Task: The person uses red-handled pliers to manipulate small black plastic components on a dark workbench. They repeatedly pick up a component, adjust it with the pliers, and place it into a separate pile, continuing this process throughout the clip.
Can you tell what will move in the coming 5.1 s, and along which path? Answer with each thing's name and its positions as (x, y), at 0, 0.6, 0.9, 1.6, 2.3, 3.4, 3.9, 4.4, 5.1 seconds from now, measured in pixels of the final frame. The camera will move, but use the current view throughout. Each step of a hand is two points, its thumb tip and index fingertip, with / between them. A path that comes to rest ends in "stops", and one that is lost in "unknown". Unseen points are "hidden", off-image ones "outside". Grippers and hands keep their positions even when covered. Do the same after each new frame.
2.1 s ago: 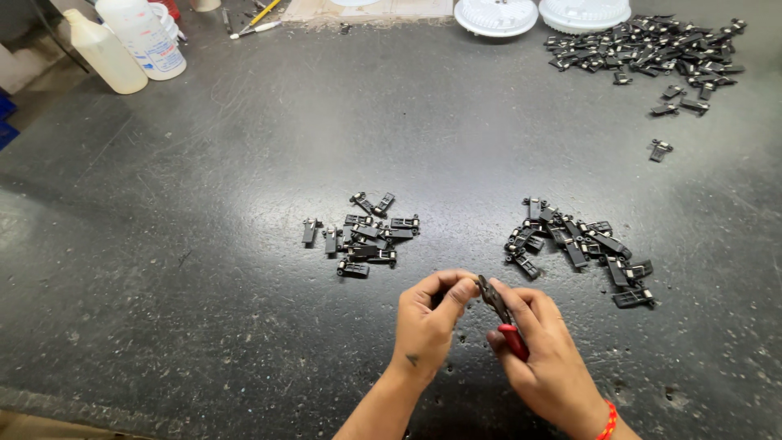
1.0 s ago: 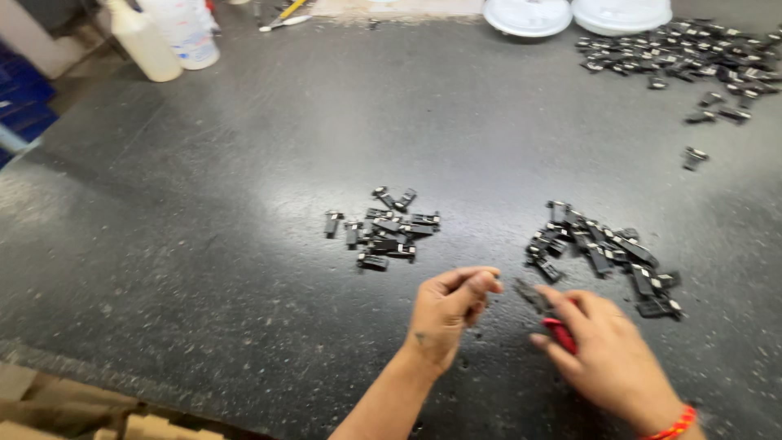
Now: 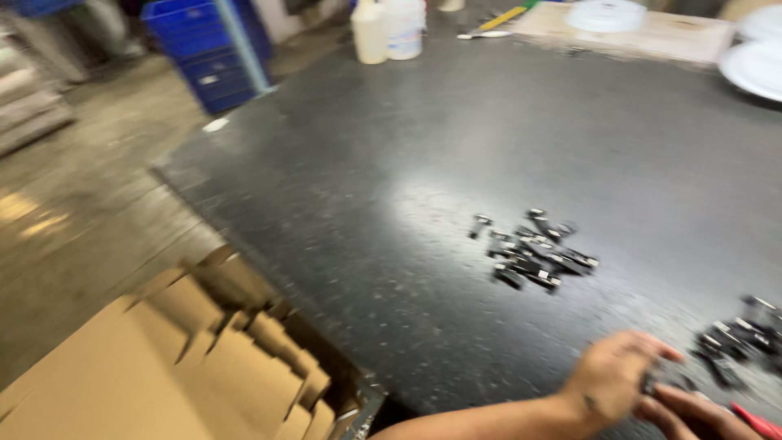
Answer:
black plastic clip: (650, 381) (676, 360) (686, 384) (699, 392) (721, 396) (569, 290) stops
black plastic clip: hidden hidden hidden hidden hidden (664, 363) (672, 364) (680, 365) hidden
left hand: (651, 335)/(675, 354) (694, 352)/(698, 329) (711, 381)/(709, 352) (716, 386)/(724, 371) (726, 406)/(737, 382) (670, 374)/(680, 355) (658, 385)/(656, 367) (675, 357)/(685, 334) (710, 367)/(708, 377)
right hand: (688, 430)/(684, 407) (729, 412)/(720, 396) (760, 411)/(750, 395) (758, 421)/(749, 404) (756, 417)/(741, 406) (740, 393)/(752, 357) (748, 416)/(765, 424) (694, 402)/(694, 406) (699, 398)/(694, 404)

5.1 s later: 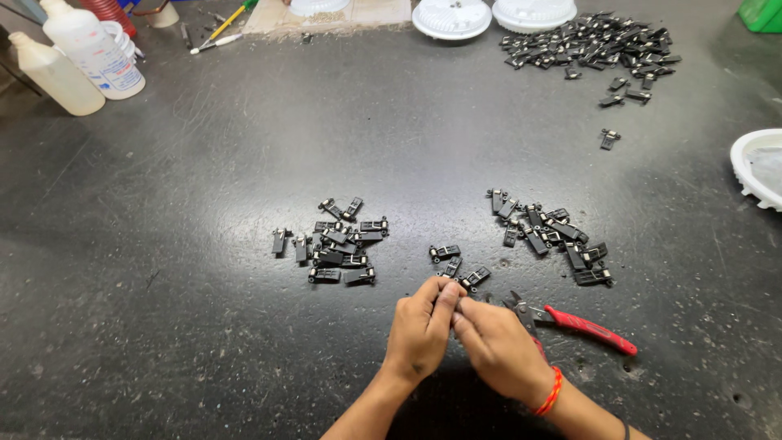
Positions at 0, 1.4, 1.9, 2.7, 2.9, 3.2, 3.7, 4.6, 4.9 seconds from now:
red-handled pliers: (549, 325) (549, 319) (481, 319) (534, 317) stops
black plastic clip: hidden (408, 299) (422, 307) (430, 314) (432, 316) (434, 318) (462, 311) (478, 305) (482, 304)
left hand: (452, 287)/(459, 293) (440, 285)/(443, 278) (455, 298)/(458, 293) (456, 295)/(462, 293) (474, 306)/(483, 314) (439, 289)/(448, 279) (454, 278)/(478, 285) (476, 305)/(475, 285) (483, 308)/(483, 292)
right hand: (455, 316)/(458, 320) (554, 340)/(557, 298) (484, 340)/(473, 287) (500, 325)/(502, 291) (494, 316)/(488, 301) (506, 295)/(500, 290) (468, 327)/(469, 313) (505, 305)/(501, 297) (507, 302)/(498, 294)

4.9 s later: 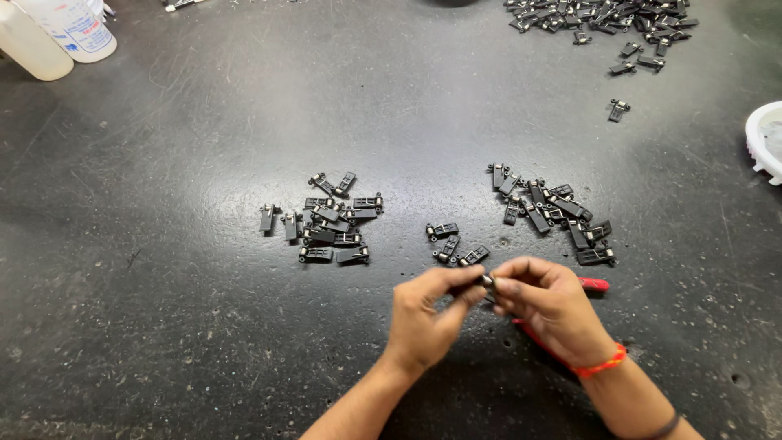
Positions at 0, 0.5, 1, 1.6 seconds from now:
black plastic clip: (479, 285) (313, 209) stops
black plastic clip: (442, 230) (439, 231) (436, 279) (465, 290)
left hand: (480, 289)/(481, 273) (434, 243)/(436, 222) (442, 283)/(442, 267) (477, 283)/(474, 268)
right hand: (504, 282)/(495, 274) (501, 258)/(498, 246) (487, 282)/(485, 269) (480, 309)/(477, 309)

